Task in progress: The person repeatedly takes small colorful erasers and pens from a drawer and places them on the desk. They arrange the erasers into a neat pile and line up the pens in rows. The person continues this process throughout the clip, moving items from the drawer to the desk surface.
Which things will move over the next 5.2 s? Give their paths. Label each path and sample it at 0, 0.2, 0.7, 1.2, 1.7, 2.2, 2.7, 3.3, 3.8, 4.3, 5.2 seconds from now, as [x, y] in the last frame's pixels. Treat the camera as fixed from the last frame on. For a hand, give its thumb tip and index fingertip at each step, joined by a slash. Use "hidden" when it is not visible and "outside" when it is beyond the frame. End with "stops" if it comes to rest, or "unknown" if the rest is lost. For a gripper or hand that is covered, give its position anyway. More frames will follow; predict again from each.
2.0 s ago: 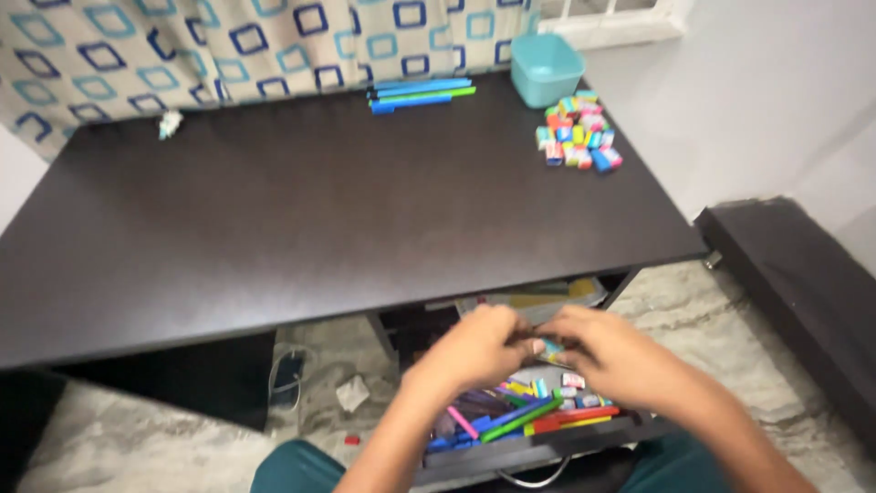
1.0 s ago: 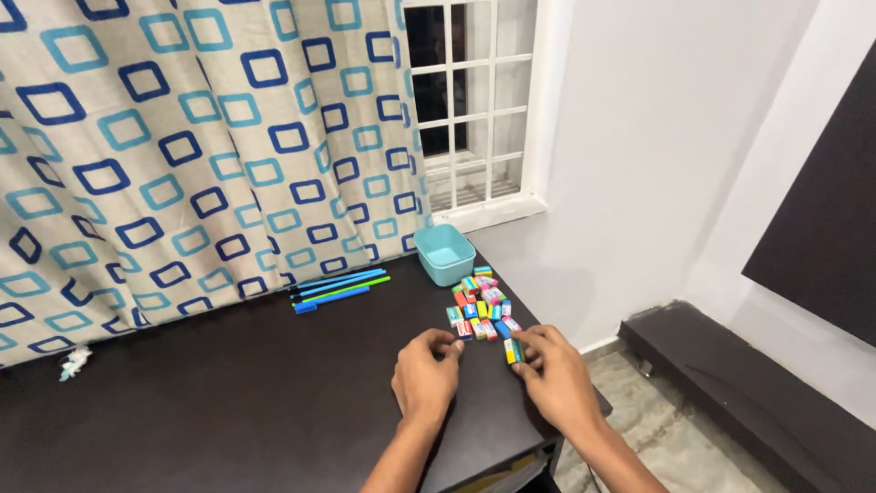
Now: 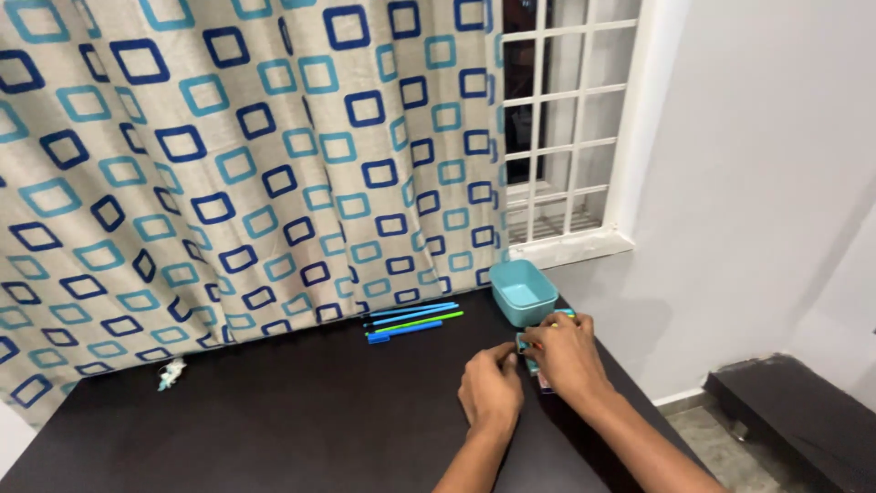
yellow and blue striped eraser: outside outside outside outside outside outside outside outside [579, 466] [603, 385] [581, 338]
left hand: [509, 355]/[511, 346] [511, 356]/[513, 348] [513, 357]/[508, 344] [509, 442]/[509, 424] outside outside outside outside [560, 451]/[554, 446] [538, 397]/[528, 392] [511, 349]/[509, 349]
right hand: [528, 349]/[523, 335] [532, 347]/[524, 343] [532, 361]/[514, 348] [525, 461]/[505, 422] outside outside outside outside [580, 473]/[567, 430] [598, 396]/[598, 365] [592, 346]/[588, 333]

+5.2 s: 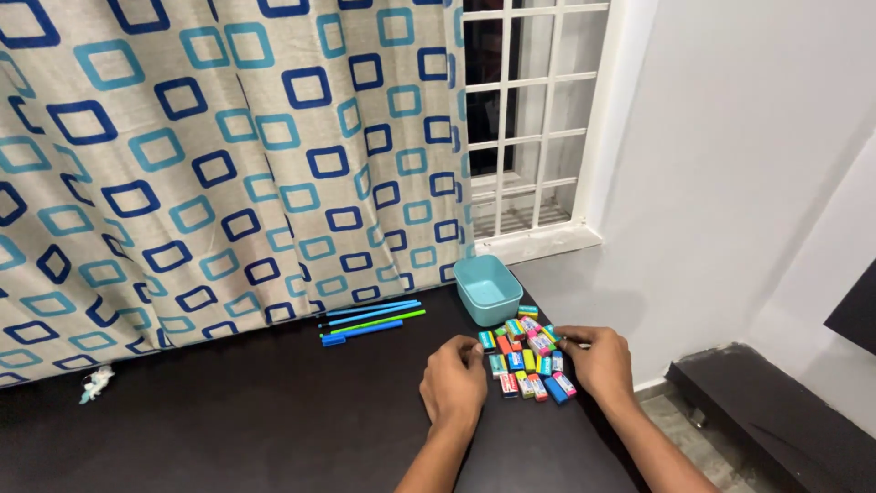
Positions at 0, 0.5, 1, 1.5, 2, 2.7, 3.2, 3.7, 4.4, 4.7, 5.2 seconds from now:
clear plastic wrapper: hidden hidden hidden hidden hidden hidden outside outside outside [251, 461] [169, 419]
left hand: [478, 347]/[477, 347] [476, 346]/[477, 346] [505, 390]/[506, 385] outside outside outside outside outside outside [243, 462]/[233, 433] [147, 429]/[135, 425]
right hand: [564, 341]/[561, 327] [582, 333]/[572, 316] [548, 381]/[537, 366] outside outside outside outside outside outside [250, 458]/[245, 435] [172, 422]/[168, 391]

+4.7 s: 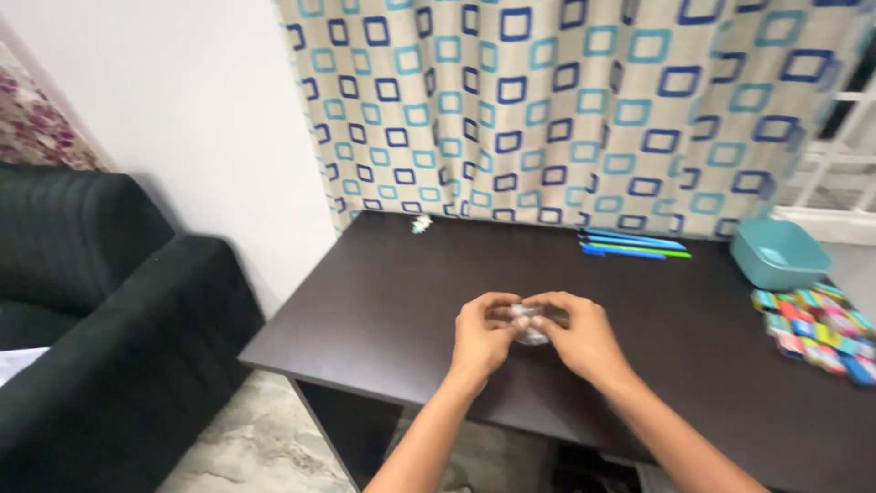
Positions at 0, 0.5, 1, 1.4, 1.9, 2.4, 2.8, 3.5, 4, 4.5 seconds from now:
clear plastic wrapper: [528, 326] [453, 280] [440, 250] [443, 246] stops
left hand: [525, 323]/[518, 302] [444, 281]/[436, 275] [438, 255]/[425, 253] [443, 250]/[440, 265] [586, 346]/[583, 352] outside outside outside outside outside
right hand: [532, 322]/[529, 306] [458, 283]/[460, 261] [447, 267]/[445, 246] [456, 288]/[458, 258] [560, 382]/[550, 346] outside outside outside outside outside

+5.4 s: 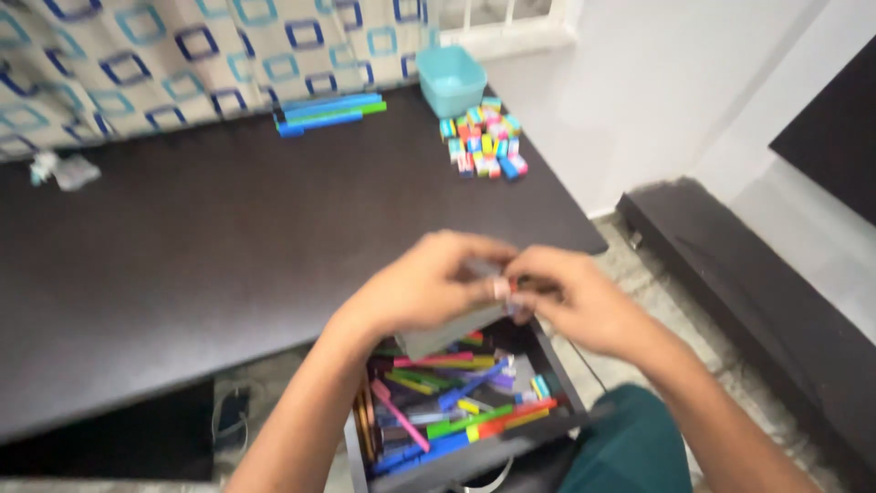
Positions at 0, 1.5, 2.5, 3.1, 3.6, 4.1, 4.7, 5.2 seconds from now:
red and white eraser: [509, 290] [474, 136] hidden hidden hidden hidden hidden hidden
left hand: [502, 283]/[514, 258] [450, 143]/[447, 139] [435, 193]/[440, 196] [485, 412]/[503, 403] [492, 383]/[495, 371] [495, 361]/[502, 350] [477, 361]/[477, 352] [474, 354]/[477, 351]
right hand: [515, 299]/[505, 286] [460, 150]/[466, 120] [445, 201]/[445, 186] [510, 388]/[503, 379] [528, 372]/[527, 374] [522, 373]/[528, 370] [499, 376]/[490, 365] [485, 363]/[477, 349]

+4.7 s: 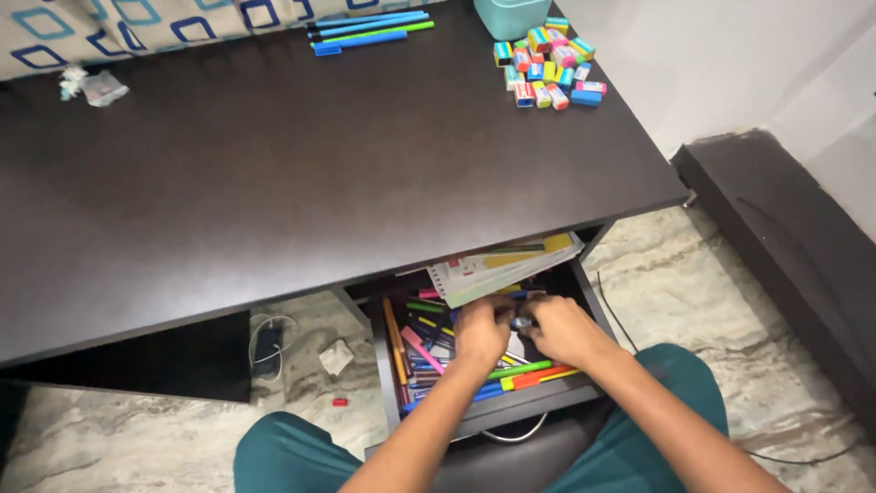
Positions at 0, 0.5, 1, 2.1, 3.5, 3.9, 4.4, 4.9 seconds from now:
small white eraser: [521, 323] [517, 313] [518, 241] [527, 41] hidden hidden hidden hidden
heap of colorful pens: [449, 349] [449, 349] [449, 349] [449, 349] [449, 349] [449, 349] [449, 349] [482, 340]
left hand: [509, 312]/[510, 302] [506, 304]/[509, 302] [505, 238]/[501, 267] [492, 48]/[488, 57] [467, 149]/[475, 153] [498, 236]/[502, 238] [516, 333]/[519, 314] [476, 313]/[465, 286]
right hand: [533, 328]/[523, 316] [520, 314]/[511, 299] [520, 251]/[504, 245] [525, 48]/[540, 39] [480, 164]/[486, 157] [507, 250]/[509, 242] [526, 319]/[527, 307] [509, 295]/[521, 269]

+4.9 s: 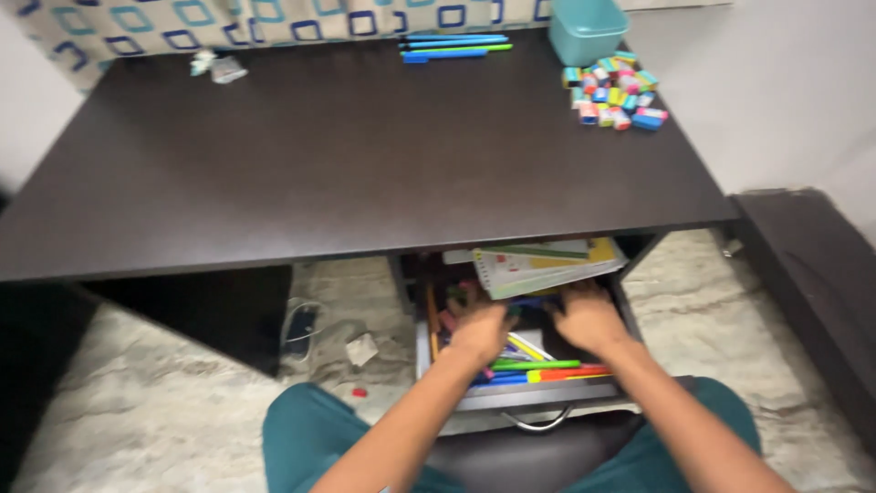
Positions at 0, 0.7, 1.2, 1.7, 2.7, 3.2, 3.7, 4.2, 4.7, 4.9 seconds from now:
green eraser in white sleeve: hidden hidden [580, 363] [570, 335] [543, 254] [460, 146] [588, 74] [604, 53] [591, 57] [589, 57]
heap of colorful pens: [520, 342] [516, 348] [520, 351] [524, 350] [500, 366] hidden hidden hidden hidden hidden
left hand: [515, 318]/[506, 291] [490, 315]/[486, 298] [487, 323]/[486, 310] [499, 329]/[491, 299] [536, 239]/[540, 241] [449, 132]/[448, 137] [539, 98]/[529, 94] [547, 79]/[537, 86] [553, 73]/[542, 80] [558, 69]/[546, 76]
right hand: [548, 306]/[562, 282] [559, 298]/[560, 290] [564, 323]/[544, 310] [577, 355]/[569, 321] [531, 241]/[536, 238] [474, 159]/[472, 140] [586, 92]/[602, 78] [601, 67]/[613, 57] [593, 58]/[612, 49] [605, 55]/[614, 56]

